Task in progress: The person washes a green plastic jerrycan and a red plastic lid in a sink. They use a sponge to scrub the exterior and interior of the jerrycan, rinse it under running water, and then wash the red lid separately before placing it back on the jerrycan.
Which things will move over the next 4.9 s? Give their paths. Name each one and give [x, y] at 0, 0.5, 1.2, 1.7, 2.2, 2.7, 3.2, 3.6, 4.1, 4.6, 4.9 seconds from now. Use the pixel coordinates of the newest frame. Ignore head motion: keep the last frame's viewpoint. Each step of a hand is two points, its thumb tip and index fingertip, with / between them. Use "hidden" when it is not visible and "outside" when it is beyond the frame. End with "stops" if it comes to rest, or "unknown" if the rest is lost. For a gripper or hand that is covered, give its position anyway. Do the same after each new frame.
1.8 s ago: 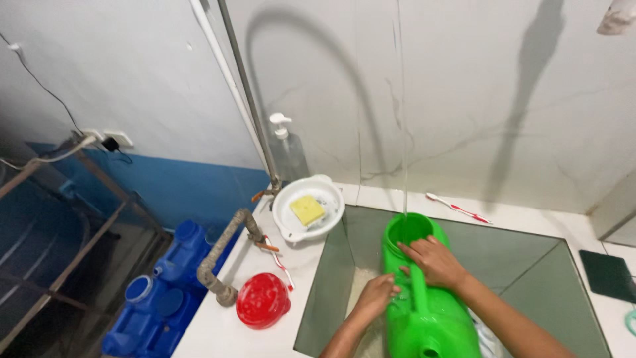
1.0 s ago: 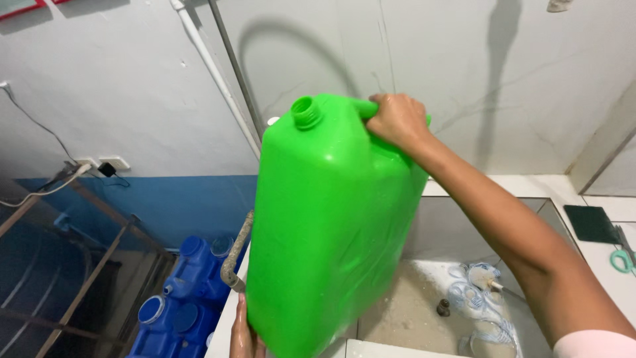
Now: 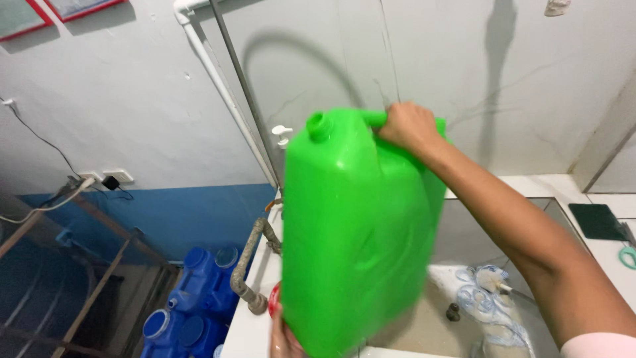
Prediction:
green plastic jerrycan: [358, 229] [371, 242] [425, 235] [469, 229] [454, 278] [448, 283] [356, 264] [346, 269] stops
dark green scouring pad: [596, 221] [596, 221] [596, 221] [596, 221] [596, 221] [596, 221] [568, 219] hidden hidden hidden hidden
left hand: [278, 306]/[294, 295] [283, 303]/[299, 295] [310, 233]/[308, 218] [560, 184]/[534, 152] [395, 209]/[378, 197] [423, 276]/[416, 261] [277, 297]/[281, 270] [285, 315]/[281, 285] [269, 316]/[266, 289] [264, 308]/[258, 283] [262, 308]/[259, 282]
right hand: [376, 133]/[391, 129] [371, 146]/[390, 141] [497, 204]/[487, 203] [475, 256]/[463, 255] [533, 228]/[547, 217] [525, 238]/[540, 217] [576, 215]/[569, 216] [441, 216]/[416, 223] [445, 234]/[424, 242] [442, 203]/[420, 214] [445, 222]/[421, 234]

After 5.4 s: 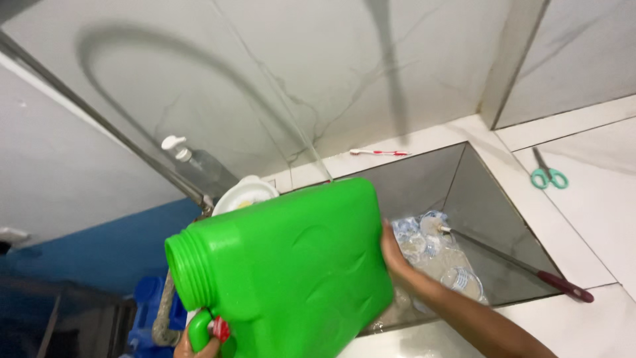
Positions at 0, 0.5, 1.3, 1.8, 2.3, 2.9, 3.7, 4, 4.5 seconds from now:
green plastic jerrycan: [288, 273] [291, 277] [283, 268] [283, 271] [288, 274] [336, 263] [375, 254] [382, 243] [381, 245]
dark green scouring pad: hidden [359, 187] [349, 240] [356, 211] [425, 183] [503, 151] [486, 163] stops
left hand: [217, 336]/[207, 309] [221, 338]/[210, 309] [216, 333]/[204, 300] [219, 334]/[208, 305] [206, 344]/[195, 323] [291, 289]/[284, 264] [343, 230]/[337, 226] [361, 220]/[341, 216] [333, 241]/[340, 239]
right hand: [384, 217]/[376, 214] [348, 200]/[348, 182] [338, 242]/[350, 218] [356, 217]/[366, 201] [358, 254]/[346, 277] [478, 156]/[490, 147] [327, 178]/[327, 186] [327, 174]/[326, 180] [348, 227]/[332, 202]

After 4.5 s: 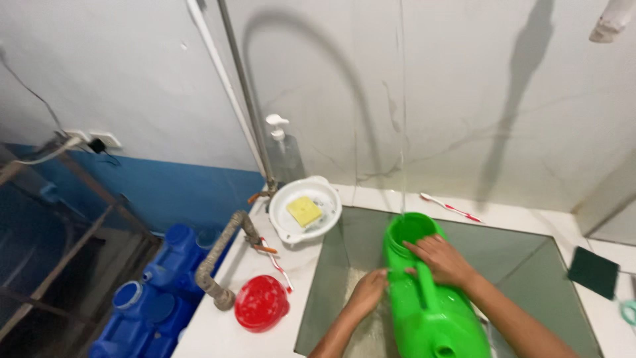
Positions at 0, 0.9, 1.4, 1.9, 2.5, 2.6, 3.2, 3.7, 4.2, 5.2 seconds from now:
green plastic jerrycan: [432, 303] [332, 225] [341, 236] [459, 251] [554, 274] [557, 274] [551, 266] [551, 250] [520, 250] [492, 357]
large red plastic lid: [260, 302] [260, 302] [260, 302] [260, 302] [260, 302] [260, 302] [260, 302] [260, 302] [260, 302] [277, 271]
orange valve lever: [265, 249] [265, 249] [265, 249] [265, 249] [261, 232] [260, 235] [258, 239] [273, 248] stops
left hand: [380, 274]/[386, 276] [232, 307]/[256, 298] [240, 311]/[261, 301] [312, 194]/[318, 180] [255, 217]/[257, 218] [250, 218]/[254, 220] [262, 231]/[249, 225] [279, 226]/[270, 214] [366, 259]/[368, 243] [297, 288]/[282, 245]
right hand: [409, 269]/[403, 238] [393, 125]/[403, 117] [390, 129]/[402, 121] [457, 245]/[451, 248] [460, 294]/[452, 290] [459, 295]/[452, 290] [458, 289]/[455, 280] [473, 292]/[472, 280] [453, 294]/[455, 279] outside/[523, 331]

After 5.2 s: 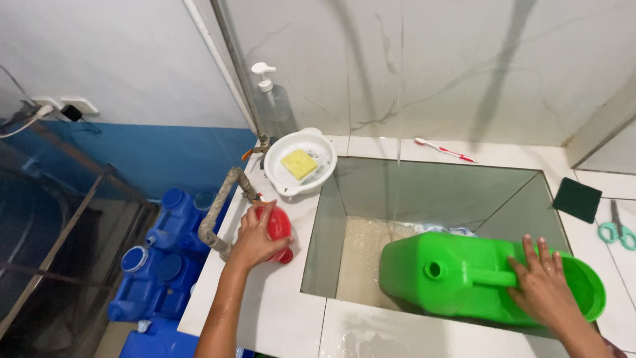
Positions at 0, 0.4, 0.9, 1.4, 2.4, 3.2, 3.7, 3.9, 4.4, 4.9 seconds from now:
large red plastic lid: [272, 227] [364, 188] [398, 189] [386, 167] [395, 166] [399, 167] [392, 184] [389, 185] [399, 168] [406, 146]
left hand: [294, 241]/[274, 202] [335, 177]/[369, 176] [379, 172]/[387, 173] [392, 181]/[393, 176] [394, 183]/[394, 176] [377, 158]/[383, 158] [371, 165]/[376, 171] [376, 171]/[384, 172] [396, 168]/[400, 163] [328, 219]/[323, 208]
right hand: [511, 290]/[510, 255] [399, 150]/[396, 154] [393, 150]/[388, 158] [396, 146]/[390, 153] [393, 156]/[389, 156] [395, 192]/[411, 169] [389, 160]/[388, 163] [390, 151]/[385, 157] [398, 153]/[389, 146] [404, 180]/[391, 171]

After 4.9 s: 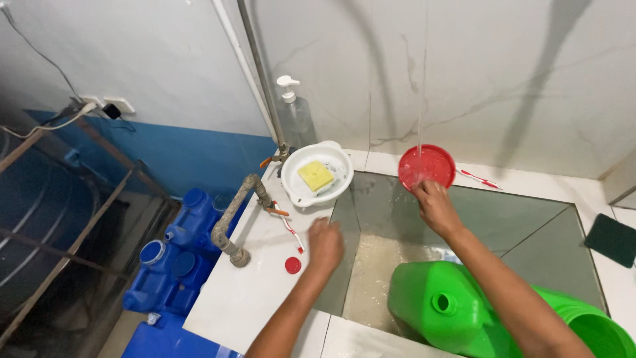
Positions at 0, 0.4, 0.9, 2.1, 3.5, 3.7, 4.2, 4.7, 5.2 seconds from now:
large red plastic lid: [426, 169] [420, 175] [421, 174] [442, 193] [424, 185] [428, 183] [421, 185] [417, 187] [397, 210]
small red screw cap: [292, 266] [334, 236] [382, 201] hidden [463, 322] [462, 320] [457, 317] [451, 314] [455, 298]
left hand: [339, 234]/[335, 222] [300, 268]/[296, 255] [381, 191]/[385, 191] [420, 173]/[422, 169] [458, 326]/[455, 302] [458, 321]/[447, 306] [450, 330]/[450, 304] [439, 296]/[432, 280] [399, 197]/[402, 196]
right hand: [421, 203]/[409, 193] [421, 207]/[407, 199] [430, 210]/[417, 201] [431, 216]/[424, 208] [423, 215]/[415, 207] [427, 215]/[417, 208] [424, 218]/[415, 209] [423, 219]/[413, 210] [405, 173]/[401, 181]

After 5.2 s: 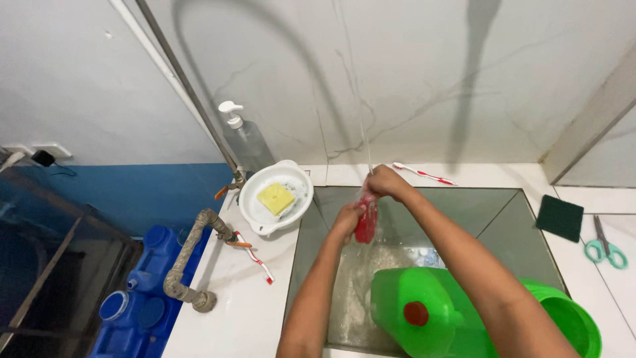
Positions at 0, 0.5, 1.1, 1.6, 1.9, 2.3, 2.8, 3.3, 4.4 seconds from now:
green plastic jerrycan: [462, 316] [462, 316] [481, 316] [462, 309] [447, 297] [433, 284] [414, 288] [396, 261] [402, 268]
large red plastic lid: [367, 219] [454, 234] [542, 317] [521, 316] [505, 260] [474, 231] [431, 230] [403, 200] [500, 260]
small red screw cap: [415, 313] [415, 313] [415, 313] [415, 313] [392, 307] [368, 278] [346, 304] [323, 260] [328, 255]
left hand: [366, 206]/[370, 204] [429, 210]/[443, 215] [473, 323]/[470, 312] [453, 323]/[447, 302] [455, 293]/[443, 275] [430, 264]/[418, 251] [402, 271]/[387, 260] [376, 230]/[362, 222] [252, 180]/[245, 189]
right hand: [368, 182]/[365, 189] [432, 234]/[433, 196] [509, 324]/[527, 279] [496, 304]/[519, 273] [466, 254]/[479, 230] [482, 207]/[487, 201] [382, 176]/[380, 184] [383, 177]/[380, 186] [437, 274]/[440, 241]

